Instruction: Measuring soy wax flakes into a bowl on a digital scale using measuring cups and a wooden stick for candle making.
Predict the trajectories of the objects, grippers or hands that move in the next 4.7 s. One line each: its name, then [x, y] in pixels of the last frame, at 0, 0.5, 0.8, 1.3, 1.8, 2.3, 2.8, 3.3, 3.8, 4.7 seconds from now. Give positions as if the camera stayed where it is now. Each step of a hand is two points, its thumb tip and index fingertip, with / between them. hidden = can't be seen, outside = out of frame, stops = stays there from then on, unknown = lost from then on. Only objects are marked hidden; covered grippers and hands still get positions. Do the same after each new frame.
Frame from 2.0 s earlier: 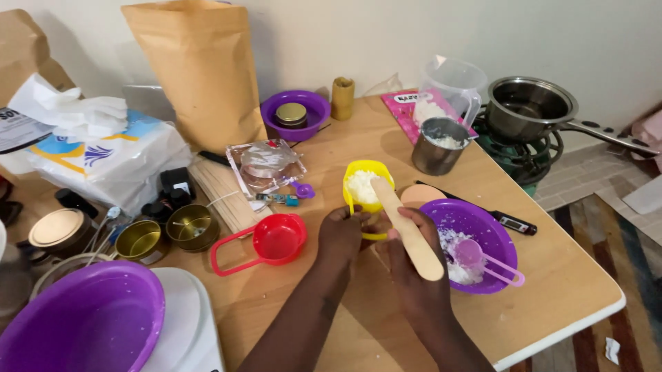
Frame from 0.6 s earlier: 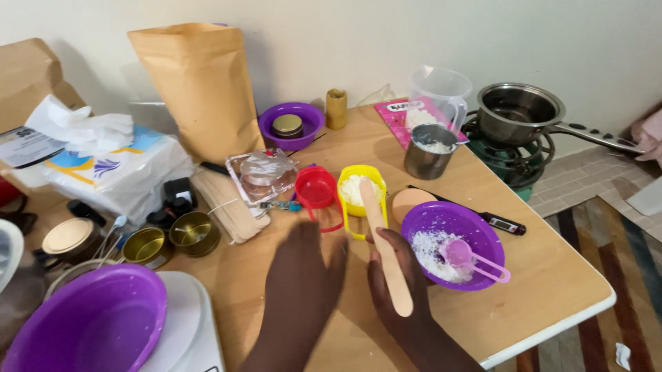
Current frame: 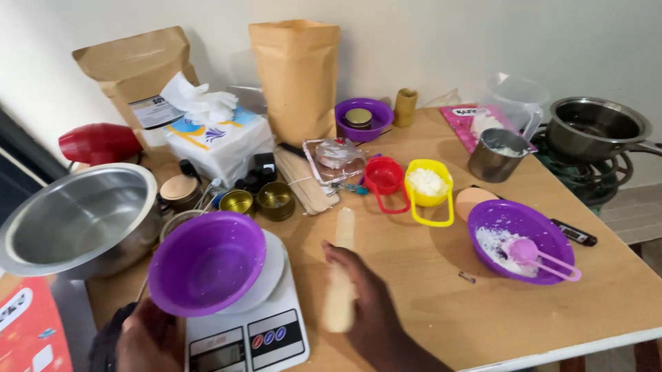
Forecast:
wide wooden stick: [340, 271] [320, 282] [385, 280] [438, 286] [422, 244] [425, 249] [395, 236] [421, 219] [435, 168] [425, 175]
white digital scale: [248, 318] [261, 324] [322, 312] [361, 302] stops
purple plastic bowl: [208, 263] [232, 258] [299, 248] [335, 240] [352, 233] stops
left hand: [177, 314]/[161, 284] [176, 303]/[208, 279] [252, 293]/[277, 276] [280, 253]/[275, 239] [297, 221]/[296, 200] [275, 237]/[279, 221] [369, 296]/[376, 295] [391, 291]/[394, 284] [294, 279]/[310, 280] [312, 290]/[325, 289]
right hand: [338, 291]/[326, 252] [308, 311]/[306, 267] [366, 295]/[369, 263] [415, 290]/[415, 270] [400, 256]/[407, 228] [403, 254]/[409, 229] [372, 273]/[374, 225] [390, 295]/[374, 270] [442, 212]/[440, 205] [593, 260]/[642, 257]

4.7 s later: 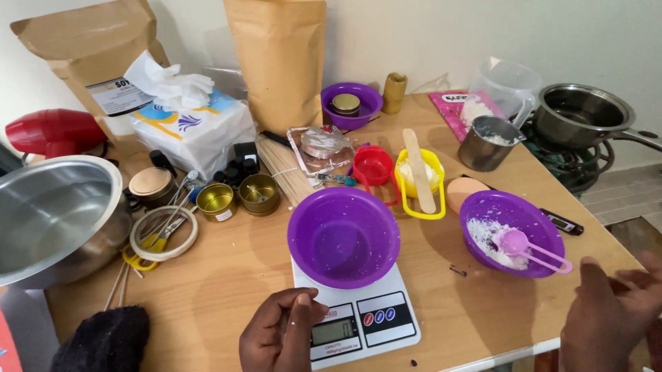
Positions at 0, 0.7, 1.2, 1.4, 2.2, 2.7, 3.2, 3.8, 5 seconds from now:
purple bowl of wax flakes: [512, 234] [509, 232] [514, 236] [519, 252] [507, 258] [301, 267] [221, 306] [227, 290] [234, 276]
pink measuring spoon: [528, 248] [518, 243] [526, 248] [540, 263] [541, 276] [321, 283] [235, 308] [224, 307] [217, 309]
left hand: [302, 298]/[316, 296] [311, 312]/[324, 308] [445, 289]/[438, 268] [496, 246]/[481, 228] [454, 232]/[451, 223] [224, 287]/[245, 253] [215, 358]/[163, 328] [205, 320]/[172, 306] [182, 306]/[180, 267]
right hand: [590, 258]/[638, 256] [556, 247]/[539, 259] [551, 261]/[539, 264] [561, 271]/[548, 278] [574, 265]/[554, 262] [370, 255]/[364, 241] [266, 349]/[270, 309] [270, 324]/[271, 319] [243, 323]/[238, 313]

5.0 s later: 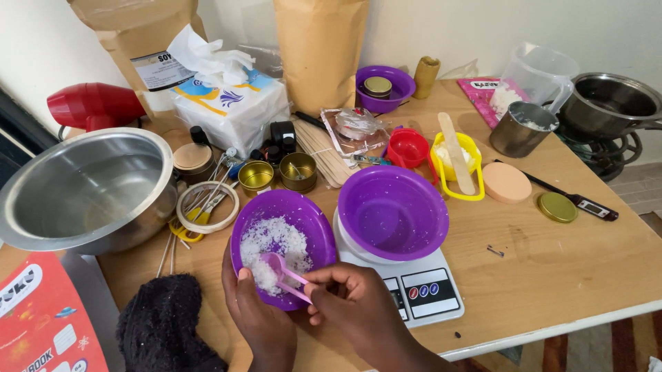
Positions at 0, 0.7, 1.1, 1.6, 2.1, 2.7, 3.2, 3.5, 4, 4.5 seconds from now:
pink measuring spoon: [283, 274] [308, 254] [315, 251] [413, 198] [417, 211] [413, 210] [417, 203] stops
left hand: [247, 271]/[238, 235] [231, 271]/[243, 243] [232, 271]/[241, 244] [233, 271]/[240, 245] [230, 272]/[240, 248] [232, 271]/[241, 248] stops
right hand: [306, 289]/[297, 280] [340, 267]/[329, 256] [354, 267]/[344, 253] [455, 216]/[449, 202] [448, 220]/[441, 213] [441, 221]/[436, 209] [446, 216]/[442, 206] stops

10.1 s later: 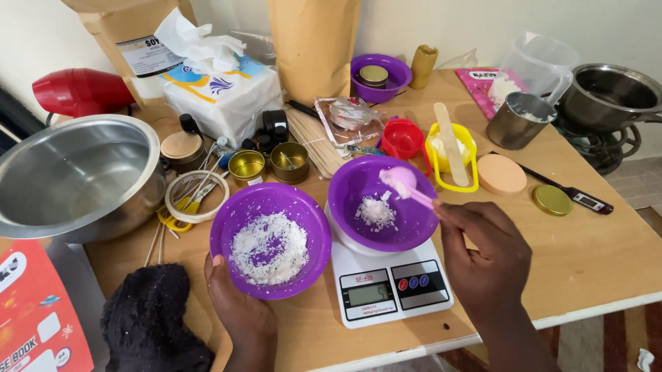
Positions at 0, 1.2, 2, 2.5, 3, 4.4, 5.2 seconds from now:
wide wooden stick: [451, 145] [451, 145] [451, 145] [451, 145] [451, 145] [451, 144] [462, 135]
purple bowl of wax flakes: [270, 241] [257, 244] [376, 331] [495, 299] [571, 219] [566, 205] [566, 205]
pink measuring spoon: [409, 187] [288, 253] [387, 354] [493, 331] [544, 240] [538, 232] [538, 232]
right hand: [444, 212]/[439, 202] [329, 304]/[322, 254] [451, 287]/[409, 289] [548, 293]/[529, 279] [612, 250]/[594, 250] [473, 178]/[456, 183] [477, 177]/[462, 178]

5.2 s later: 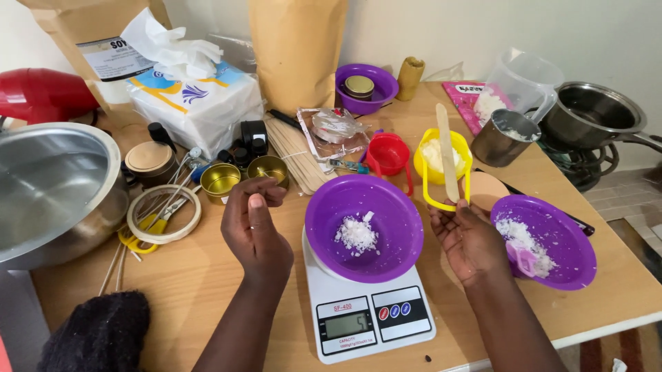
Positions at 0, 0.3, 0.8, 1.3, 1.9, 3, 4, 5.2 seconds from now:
yellow measuring cup: [443, 160] [455, 145] [428, 165] [369, 207] [327, 221] [302, 207] [328, 192] [293, 167]
wide wooden stick: [447, 153] [461, 137] [450, 152] [383, 202] [343, 184] [442, 209] [455, 221] [384, 128]
left hand: [252, 197]/[277, 185] [229, 197]/[249, 178] [401, 174]/[405, 147] [330, 198]/[359, 171] [272, 199]/[332, 182] [282, 180]/[309, 173] [338, 166]/[340, 168] [284, 152]/[269, 129]
right hand: [461, 198]/[446, 199] [485, 190]/[466, 192] [527, 229]/[485, 224] [519, 263]/[475, 230] [351, 282]/[339, 199] [509, 255]/[491, 236] [520, 265]/[502, 252] [464, 116]/[458, 117]

